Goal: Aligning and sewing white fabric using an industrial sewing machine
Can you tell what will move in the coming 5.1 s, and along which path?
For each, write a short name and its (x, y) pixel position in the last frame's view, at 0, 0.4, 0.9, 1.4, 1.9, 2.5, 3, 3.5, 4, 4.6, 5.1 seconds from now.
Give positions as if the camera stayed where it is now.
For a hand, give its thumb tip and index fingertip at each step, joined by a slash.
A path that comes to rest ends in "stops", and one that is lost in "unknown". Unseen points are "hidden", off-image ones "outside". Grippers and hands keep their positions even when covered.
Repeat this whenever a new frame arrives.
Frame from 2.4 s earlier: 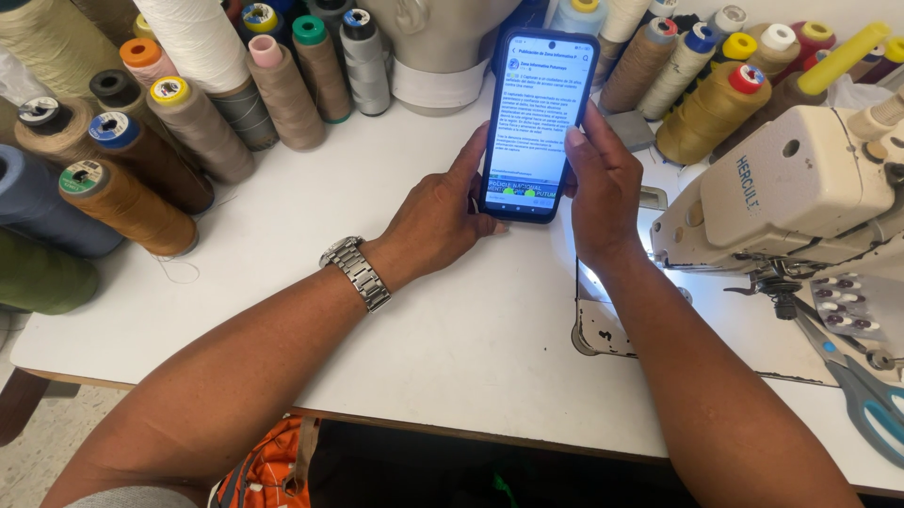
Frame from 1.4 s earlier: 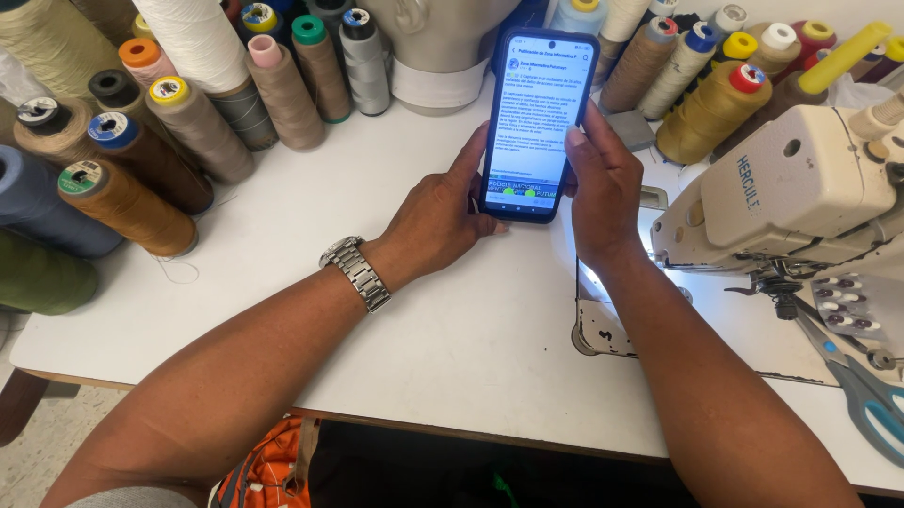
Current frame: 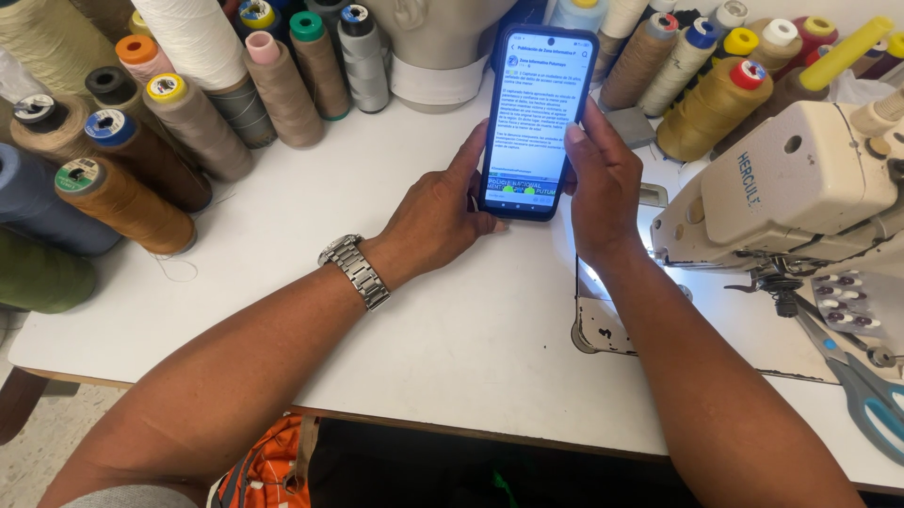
right hand: (573, 130)/(570, 90) (575, 130)/(572, 90) (575, 130)/(570, 88) (576, 130)/(567, 91) (575, 130)/(567, 91) (574, 130)/(568, 91) (576, 129)/(568, 90) (587, 123)/(568, 94) (613, 125)/(574, 94) stops

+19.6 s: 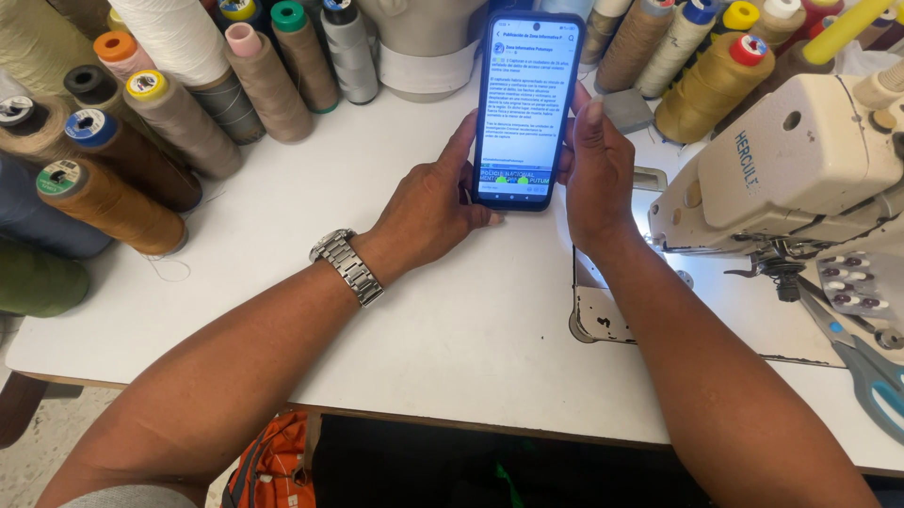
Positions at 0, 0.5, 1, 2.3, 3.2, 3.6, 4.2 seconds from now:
dark-cased smartphone: (527, 111) (527, 110) (526, 111) (537, 130) outside outside outside
left hand: (495, 222)/(482, 106) (495, 221)/(481, 105) (494, 223)/(480, 105) (524, 234)/(479, 123) outside outside outside
right hand: (596, 109)/(564, 77) (595, 108)/(566, 77) (595, 108)/(564, 77) (568, 130)/(575, 79) outside outside outside

